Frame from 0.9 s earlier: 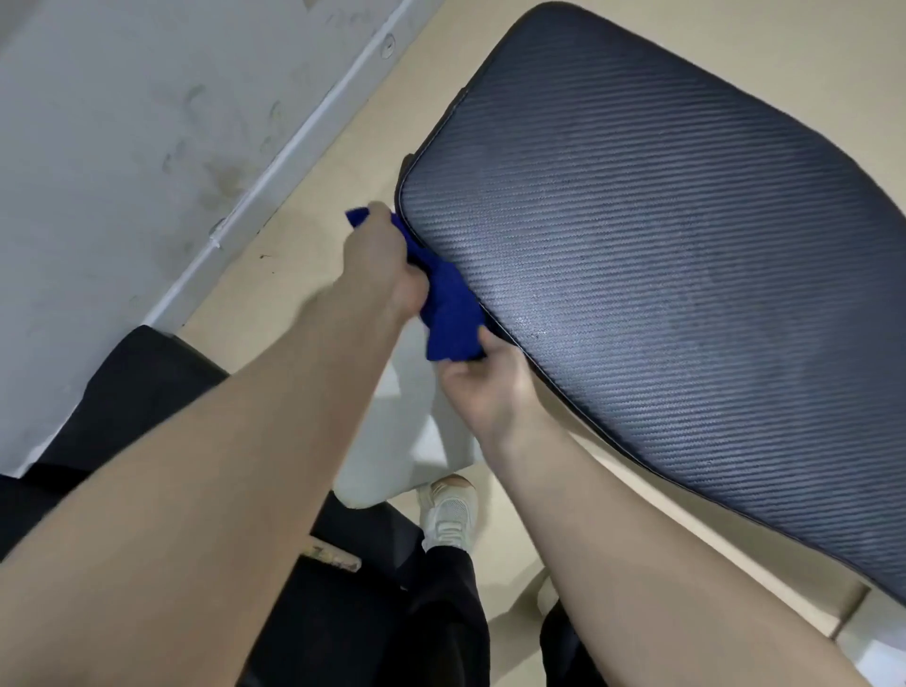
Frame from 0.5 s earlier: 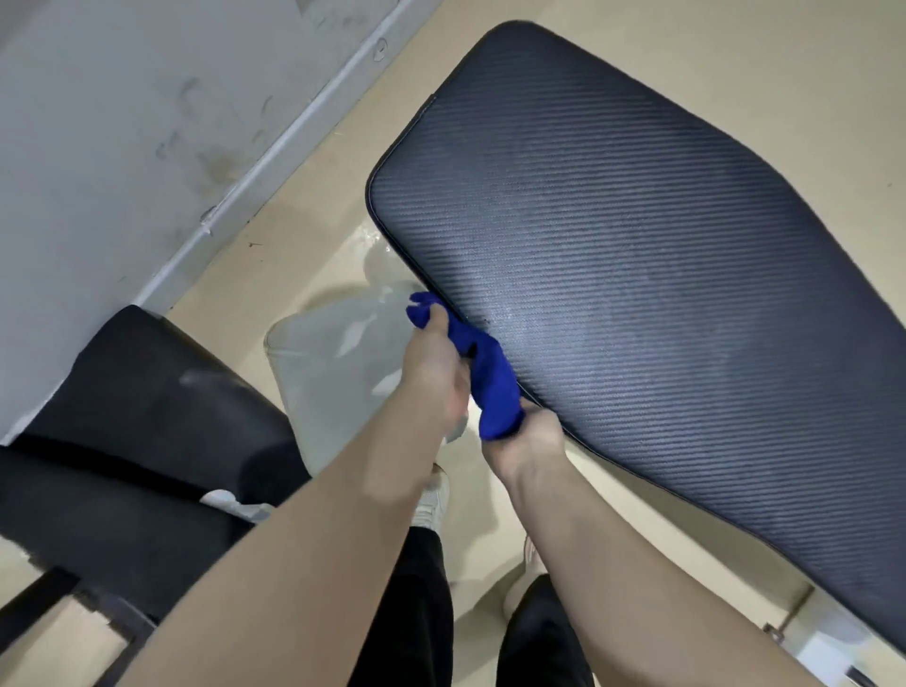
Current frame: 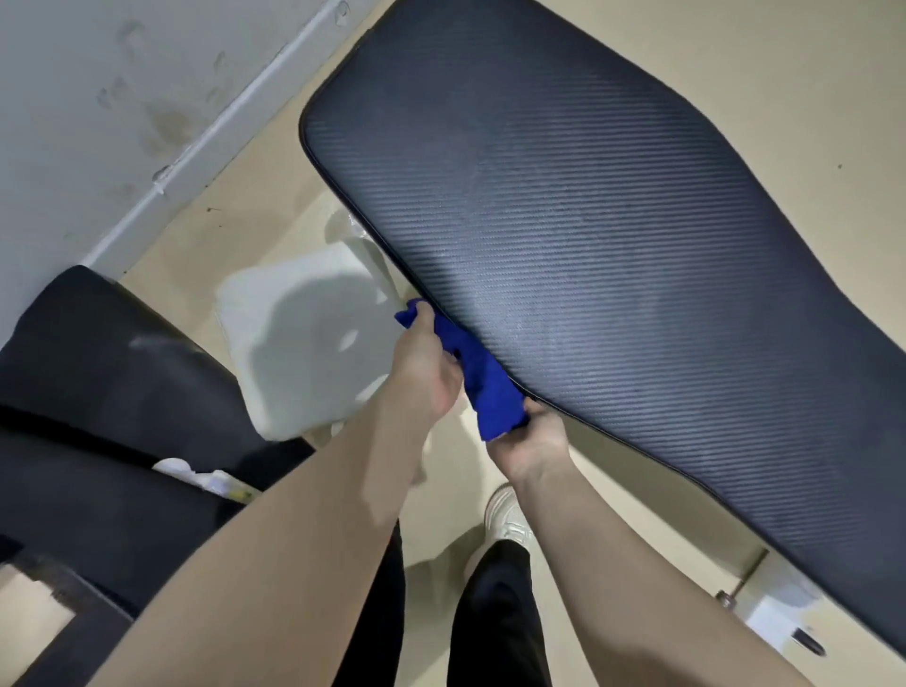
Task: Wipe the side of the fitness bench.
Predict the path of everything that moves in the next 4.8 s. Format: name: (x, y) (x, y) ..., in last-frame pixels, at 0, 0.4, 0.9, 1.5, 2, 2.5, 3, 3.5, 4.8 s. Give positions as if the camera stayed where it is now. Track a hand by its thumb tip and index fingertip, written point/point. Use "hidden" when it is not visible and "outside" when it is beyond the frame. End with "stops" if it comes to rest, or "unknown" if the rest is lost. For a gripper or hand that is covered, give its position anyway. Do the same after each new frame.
blue towel: (478, 373) (466, 361) (588, 443) (692, 493) (688, 494) (714, 510) (742, 537) (861, 636) outside
left hand: (430, 296)/(455, 296) (413, 294)/(437, 292) (549, 394)/(568, 387) (680, 424)/(703, 418) (632, 437)/(645, 428) (677, 451)/(706, 450) (707, 485)/(704, 466) (828, 571)/(805, 547) (895, 630)/outside
right hand: (502, 401)/(497, 374) (494, 396)/(482, 367) (617, 454)/(618, 438) (717, 527)/(703, 495) (713, 534)/(721, 504) (730, 536)/(747, 522) (756, 570)/(769, 540) (887, 677)/outside outside

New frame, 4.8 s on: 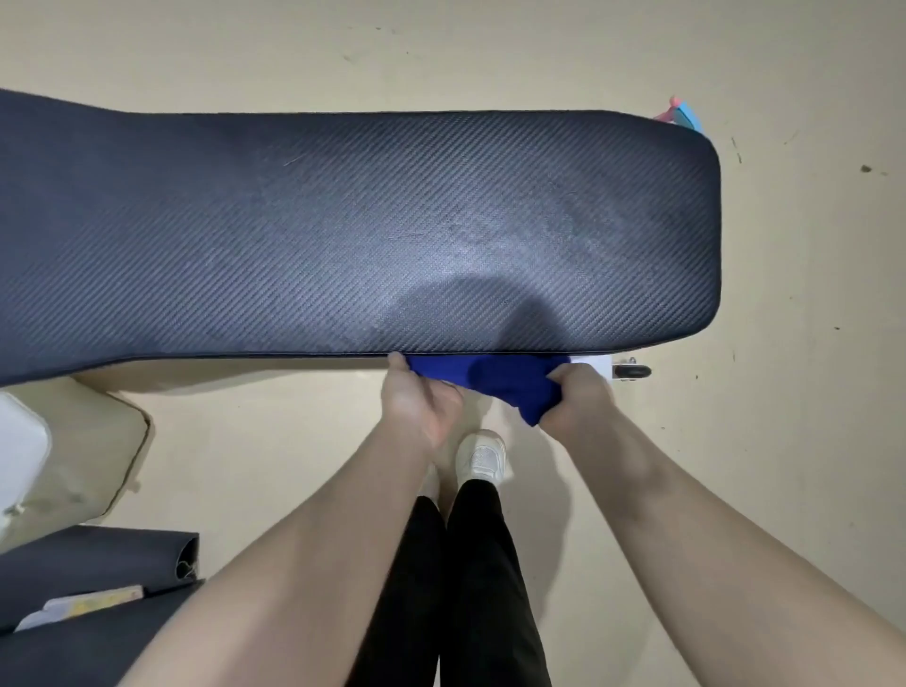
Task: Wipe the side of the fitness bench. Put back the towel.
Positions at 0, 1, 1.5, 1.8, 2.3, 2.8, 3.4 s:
blue towel: (493, 378) (695, 346) (713, 345) (689, 391) (169, 498) outside outside
left hand: (409, 342)/(439, 320) (654, 363)/(663, 333) (647, 372)/(657, 351) (629, 381)/(648, 361) (112, 515)/(133, 505) outside outside
right hand: (541, 387)/(540, 370) (727, 327)/(743, 311) (756, 332)/(730, 322) (740, 390)/(689, 374) (204, 457)/(176, 417) outside outside

